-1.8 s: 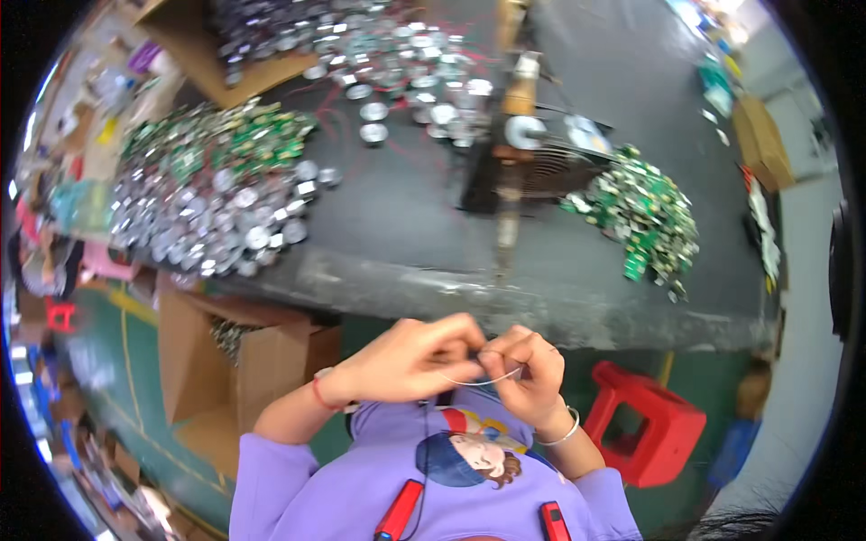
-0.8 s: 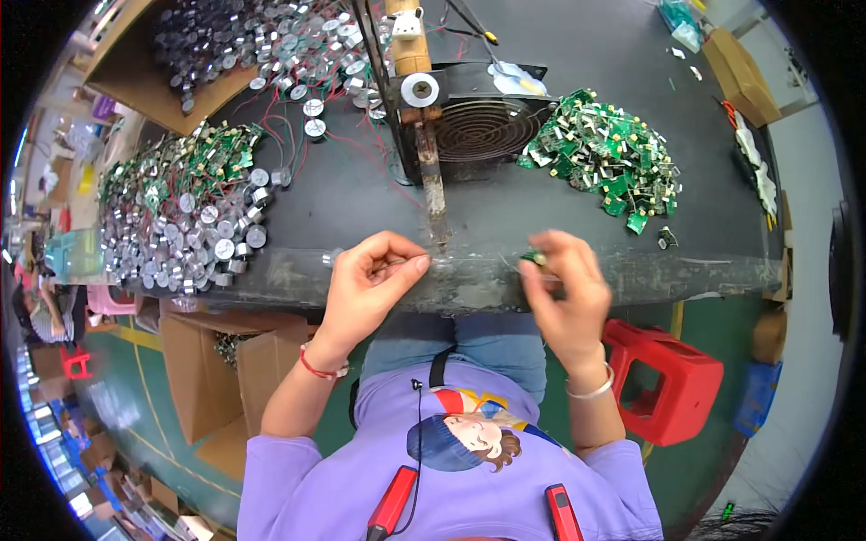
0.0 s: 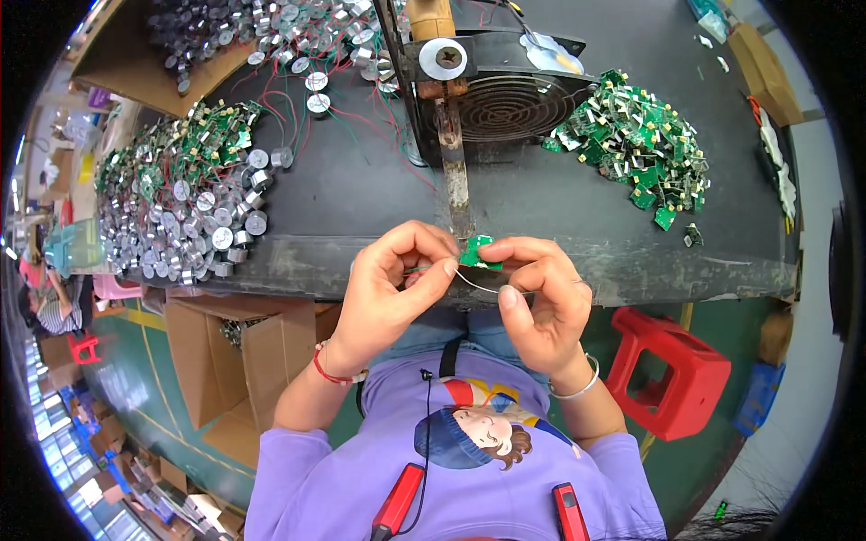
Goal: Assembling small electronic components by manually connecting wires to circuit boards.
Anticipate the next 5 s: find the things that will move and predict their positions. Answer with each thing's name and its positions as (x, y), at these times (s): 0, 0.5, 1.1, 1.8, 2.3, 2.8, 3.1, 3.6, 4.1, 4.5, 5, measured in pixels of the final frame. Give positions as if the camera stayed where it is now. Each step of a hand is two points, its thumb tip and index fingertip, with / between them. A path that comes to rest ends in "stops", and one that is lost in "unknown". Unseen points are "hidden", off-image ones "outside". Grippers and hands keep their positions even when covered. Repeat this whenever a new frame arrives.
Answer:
thin solder wire: (483, 288) (488, 274) (487, 272) (489, 279) (485, 269) (484, 274) (481, 281) (514, 301) (468, 317) (459, 347) (651, 223)
small green circuit board: hidden hidden hidden hidden hidden hidden hidden hidden hidden (672, 218) (649, 204)
silver disc with wires: (317, 83) (317, 83) (317, 83) (317, 83) (317, 83) (317, 83) (317, 83) (317, 83) (409, 277) (376, 263) (338, 247)
left hand: (455, 269)/(447, 267) (440, 260)/(435, 258) (447, 252)/(441, 251) (440, 263)/(434, 262) (445, 261)/(439, 260) (445, 258)/(440, 257) (444, 263)/(439, 261) (211, 123)/(196, 101) (416, 293)/(413, 259) (434, 375)/(442, 359) (405, 261)/(402, 263)
right hand: (498, 288)/(511, 292) (499, 277)/(513, 287) (498, 273)/(513, 283) (501, 281)/(511, 290) (493, 272)/(505, 279) (494, 277)/(507, 284) (490, 285)/(502, 292) (528, 317)/(531, 313) (499, 329)/(499, 322) (466, 336)/(490, 341) (643, 211)/(651, 220)

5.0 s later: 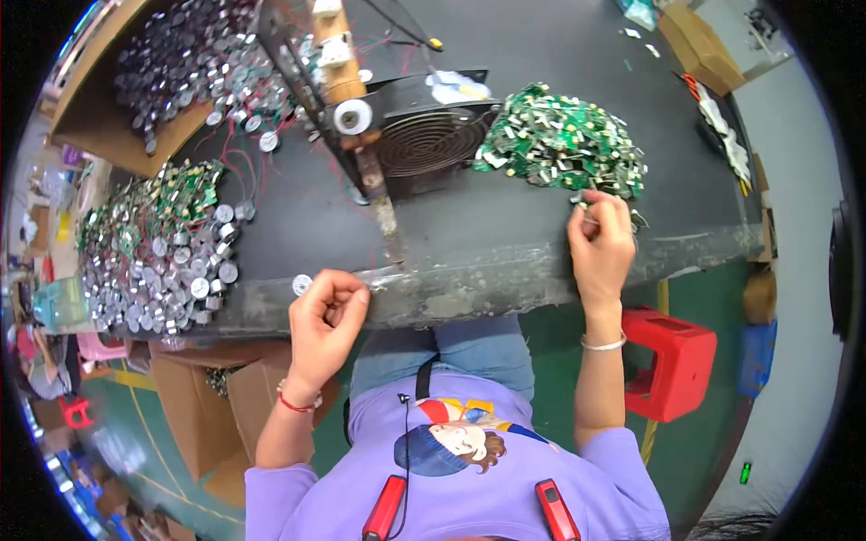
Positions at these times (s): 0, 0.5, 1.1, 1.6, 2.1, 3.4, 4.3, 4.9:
thin solder wire: (589, 219) (446, 308) (428, 316) (439, 284) (436, 292) (462, 307) (421, 351) (559, 185)
small green circuit board: (582, 202) (424, 280) (405, 277) (415, 265) (412, 273) hidden hidden hidden
silver disc with wires: (268, 141) (268, 141) (268, 141) (268, 141) (268, 141) (268, 141) (371, 312) hidden
left hand: (362, 292)/(360, 293) (390, 295)/(386, 295) (394, 294)/(385, 293) (394, 282)/(384, 286) (394, 292)/(384, 293) (186, 236)/(180, 230) (393, 325)/(374, 307) (339, 262)/(335, 262)
right hand: (579, 209)/(587, 216) (447, 302)/(469, 314) (441, 309)/(457, 308) (450, 282)/(461, 285) (445, 289)/(456, 293) (486, 319)/(487, 317) (417, 346)/(446, 346) (547, 192)/(563, 187)

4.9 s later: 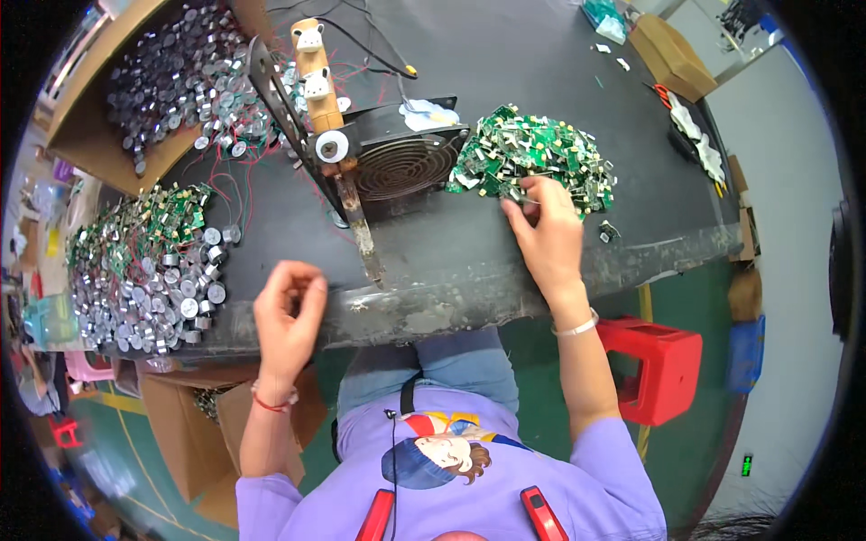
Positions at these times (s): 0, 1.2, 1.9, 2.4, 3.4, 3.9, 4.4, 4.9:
thin solder wire: (528, 202) (423, 337) (409, 319) (406, 301) (404, 307) (405, 309) (461, 296) (442, 293)
small green circuit board: (521, 193) (413, 309) (399, 300) (399, 288) (393, 300) (394, 301) (301, 280) (211, 236)
silver disc with wires: hidden (300, 322) hidden hidden hidden hidden hidden (223, 331)
left hand: (321, 285)/(317, 285) (381, 326)/(379, 319) (377, 307)/(374, 309) (371, 296)/(367, 296) (374, 306)/(370, 306) (372, 312)/(368, 310) (284, 299)/(283, 297) (210, 260)/(189, 253)
right hand: (516, 209)/(531, 204) (419, 327)/(443, 336) (422, 319)/(435, 322) (415, 304)/(428, 307) (411, 311)/(419, 314) (410, 311)/(420, 315) (474, 305)/(470, 307) (463, 299)/(458, 301)

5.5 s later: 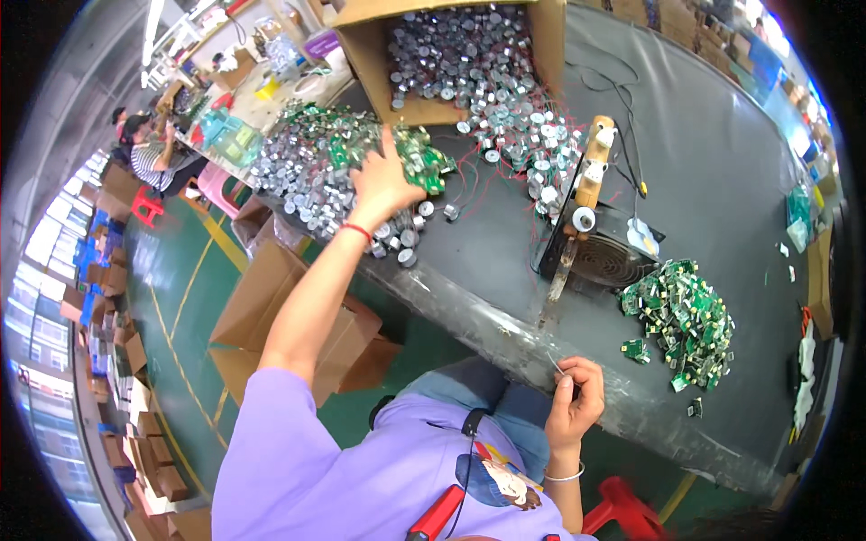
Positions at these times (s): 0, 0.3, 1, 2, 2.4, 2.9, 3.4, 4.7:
thin solder wire: (558, 367) (560, 368) (565, 371) (574, 374) (569, 372) hidden hidden (551, 362)
bunch of wired discs and boards: (345, 176) (343, 174) (324, 158) (317, 155) (321, 116) (321, 116) (317, 138) (324, 155)
left hand: (421, 195)/(382, 130) (428, 194)/(391, 128) (319, 147)/(320, 139) (294, 132)/(294, 91) (378, 153)/(369, 117) (375, 213)/(372, 201) (392, 179)/(399, 156) (516, 116)/(499, 97)

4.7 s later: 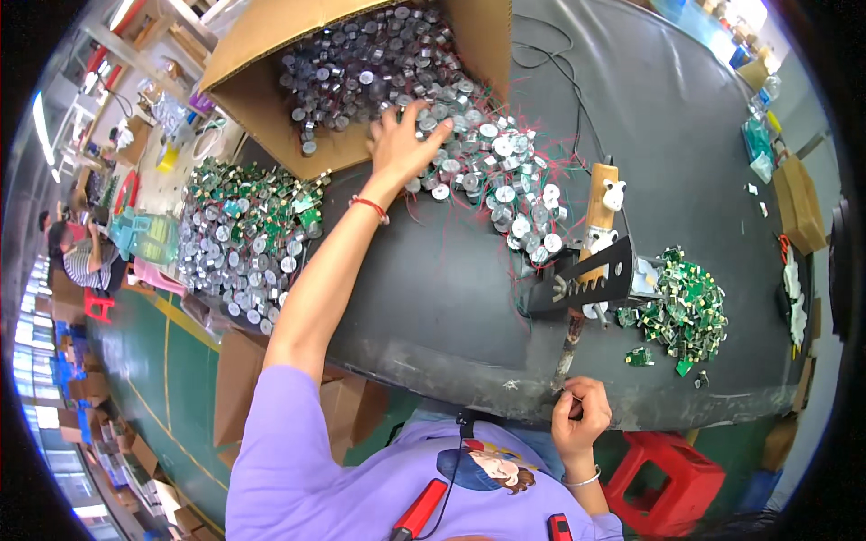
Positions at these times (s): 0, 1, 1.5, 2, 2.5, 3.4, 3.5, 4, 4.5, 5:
thin solder wire: (559, 390) (544, 416) (522, 434) (577, 427) (604, 384) (549, 418) (548, 421) (548, 413) (562, 399) (560, 399)
small green circuit board: (639, 357) (639, 357) (639, 357) (639, 357) (578, 384) (555, 390) (552, 391) (543, 393) (554, 384) (552, 387)
silver disc with wires: hidden (426, 284) (499, 438) (475, 403) (449, 364) (451, 368) (454, 369) (461, 377) hidden hidden
heap of silver discs with wires: (484, 162) (494, 277) stops
left hand: (449, 128)/(422, 106) (444, 305)/(432, 278) (515, 447)/(503, 433) (504, 428)/(503, 421) (512, 388)/(507, 387) (518, 394)/(519, 391) (519, 395)/(517, 392) (526, 395)/(521, 394) stops
right hand: (567, 392)/(571, 396) (560, 428)/(560, 427) (524, 451)/(537, 442) (572, 416)/(578, 420) (591, 384)/(606, 390) (556, 407)/(568, 420) (555, 409)/(569, 421) (558, 415)/(569, 418) (570, 401)/(577, 406) (565, 401)/(573, 405)

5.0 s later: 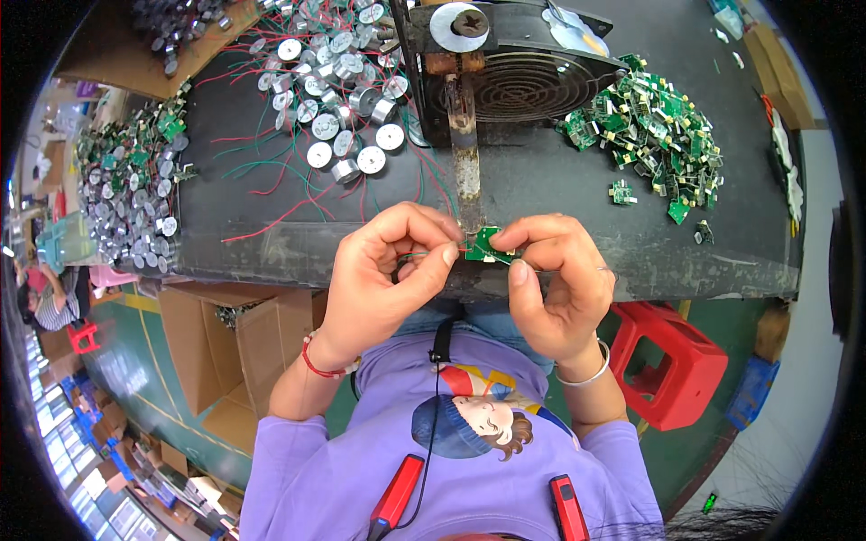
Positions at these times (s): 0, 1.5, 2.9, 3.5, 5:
thin solder wire: (501, 260) (525, 290) (512, 329) (615, 213) (496, 263)
small green circuit board: (487, 245) (325, 207) (189, 190) stops
small green circuit board: (622, 193) (622, 193) (622, 193) (636, 220) (484, 238)
silver disc with wires: hidden hidden (395, 334) (326, 218) hidden
left hand: (451, 255)/(446, 254) (285, 222)/(281, 219) (410, 335)/(413, 306) (403, 232)/(400, 232) (451, 245)/(442, 242)
right hand: (510, 263)/(522, 268) (539, 302)/(535, 300) (505, 322)/(537, 341) (620, 210)/(631, 216) (514, 263)/(528, 273)

